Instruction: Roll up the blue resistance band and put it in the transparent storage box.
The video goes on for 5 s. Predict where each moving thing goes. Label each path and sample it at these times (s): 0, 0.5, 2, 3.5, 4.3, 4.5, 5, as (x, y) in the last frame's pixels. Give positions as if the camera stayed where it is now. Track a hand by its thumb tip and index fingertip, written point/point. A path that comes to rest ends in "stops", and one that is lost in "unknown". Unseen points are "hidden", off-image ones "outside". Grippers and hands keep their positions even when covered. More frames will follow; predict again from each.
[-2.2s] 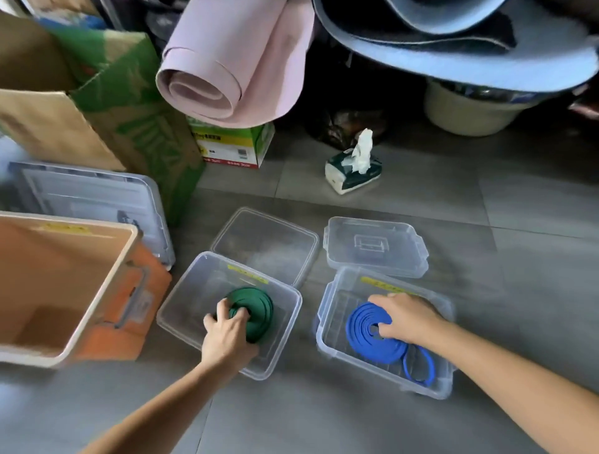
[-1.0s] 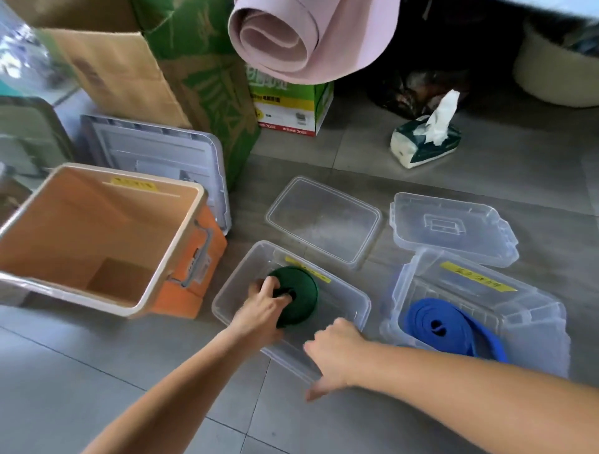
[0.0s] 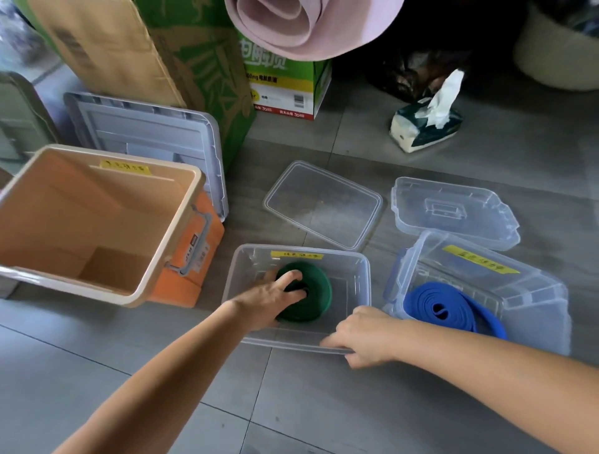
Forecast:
left hand: (276, 317)/(304, 287) (285, 299)/(293, 256) unknown
right hand: (346, 350)/(327, 339) (372, 320)/(350, 288) unknown

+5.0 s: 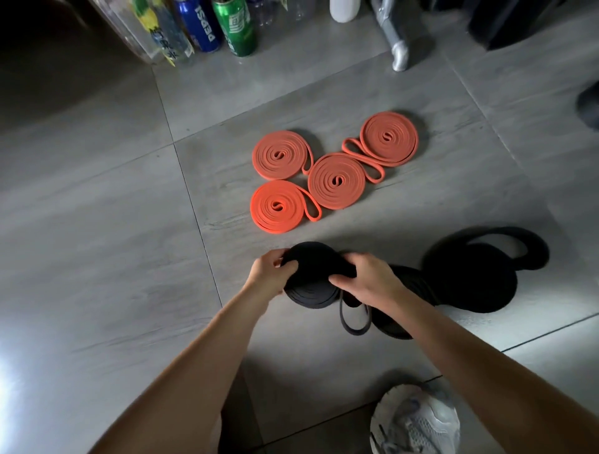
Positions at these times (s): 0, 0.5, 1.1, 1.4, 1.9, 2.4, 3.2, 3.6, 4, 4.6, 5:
black resistance band: (404, 300) (396, 304) (416, 301) (365, 280) (309, 274) (318, 269) stops
left hand: (294, 262)/(290, 250) (409, 347)/(387, 317) (420, 353)/(397, 298) (360, 311)/(325, 277) (295, 283)/(277, 260) (333, 290)/(297, 229) (330, 299)/(340, 248) (328, 298)/(340, 253) (331, 303)/(345, 258) (333, 304)/(347, 259) (336, 298)/(345, 259)
right hand: (329, 274)/(336, 261) (395, 283)/(397, 252) (421, 284)/(420, 254) (372, 264)/(378, 233) (320, 259)/(330, 241) (350, 244)/(337, 204) (360, 290)/(351, 285) (350, 229)/(340, 227) (355, 211)/(346, 207) (341, 236)/(341, 239) (343, 228)/(352, 226)

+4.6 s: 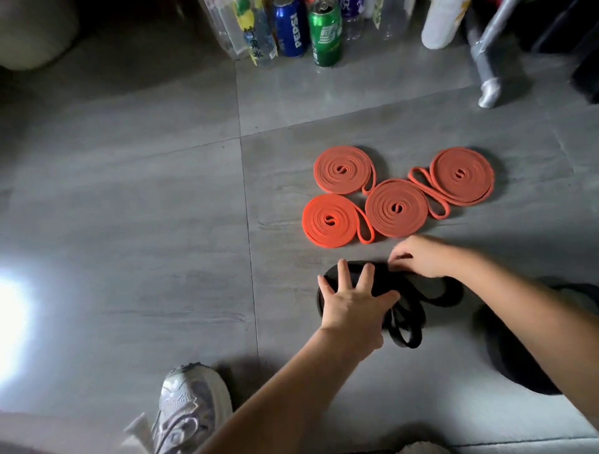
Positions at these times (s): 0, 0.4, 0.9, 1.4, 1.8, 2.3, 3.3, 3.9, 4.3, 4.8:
wide black resistance band: (526, 351) (526, 351) (526, 351) (526, 351) (526, 351) (526, 351) (536, 351) (356, 297) (352, 297) (369, 289)
left hand: (371, 335)/(394, 292) (374, 330)/(391, 291) (370, 334)/(389, 288) (365, 333)/(389, 290) (367, 332)/(390, 287) (370, 334)/(393, 299) (411, 302)/(401, 288) (297, 249)/(324, 261) (350, 286)/(331, 284) (367, 274)/(355, 273)
right hand: (389, 265)/(388, 269) (394, 258)/(404, 258) (422, 330)/(408, 283) (422, 365)/(434, 328) (377, 382)/(392, 362) (455, 354)/(452, 319) (535, 340)/(505, 297) (360, 298)/(384, 275) (354, 302)/(369, 262) (368, 283)/(377, 280)

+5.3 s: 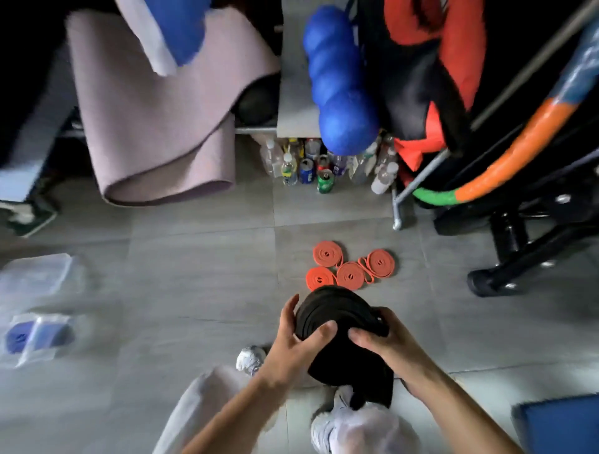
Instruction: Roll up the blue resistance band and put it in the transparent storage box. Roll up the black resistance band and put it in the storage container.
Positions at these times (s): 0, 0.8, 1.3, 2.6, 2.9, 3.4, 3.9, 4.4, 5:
wide black resistance band: (340, 335) hidden hidden outside outside outside outside outside hidden

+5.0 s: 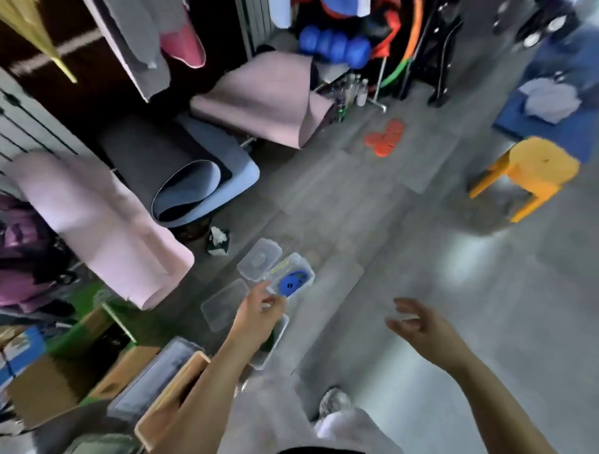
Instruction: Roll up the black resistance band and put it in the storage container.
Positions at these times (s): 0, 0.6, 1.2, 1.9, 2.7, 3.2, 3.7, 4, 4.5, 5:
orange resistance band: (373, 139) (373, 139) (373, 139) (373, 139) (373, 139) (372, 141) (391, 136) (392, 140) stops
left hand: (281, 299)/(279, 293) (386, 88)/(377, 81) (421, 47)/(411, 48) (421, 27)/(412, 29) (376, 141)/(370, 146) (370, 145)/(363, 147) (386, 139)/(385, 135) (387, 141)/(385, 142) (386, 131)/(386, 134) (388, 126)/(385, 124)
right hand: (386, 321)/(390, 302) (458, 153)/(465, 149) (483, 18)/(482, 17) (463, 31)/(459, 34) (386, 134)/(387, 135) (376, 138)/(374, 137) (395, 137)/(393, 135) (398, 135)/(396, 135) (396, 126)/(398, 125) (396, 122)/(397, 120)

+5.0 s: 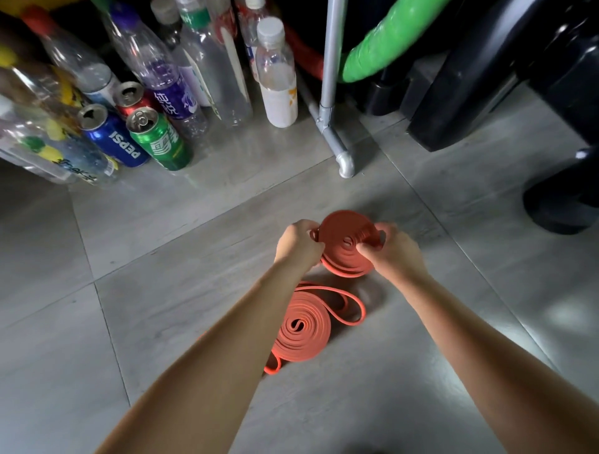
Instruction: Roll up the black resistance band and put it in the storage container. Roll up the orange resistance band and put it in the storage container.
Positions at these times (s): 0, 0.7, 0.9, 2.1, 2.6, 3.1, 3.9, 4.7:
orange resistance band: (348, 242) (298, 325) (296, 327) (272, 347) hidden hidden hidden hidden
bright orange resistance band: (271, 365) (271, 365) (231, 359) (152, 310) (301, 328) (301, 327) (244, 307) hidden
left hand: (318, 246)/(320, 228) (273, 336)/(259, 302) (244, 348)/(240, 325) (141, 330)/(113, 308) (281, 338)/(267, 315) (284, 341)/(274, 356) (195, 286)/(184, 288) unknown
right hand: (359, 241)/(370, 230) (313, 326)/(331, 295) (310, 308)/(331, 277) (180, 291)/(176, 274) (321, 317)/(322, 301) (293, 315)/(317, 277) (210, 289)/(266, 240) unknown

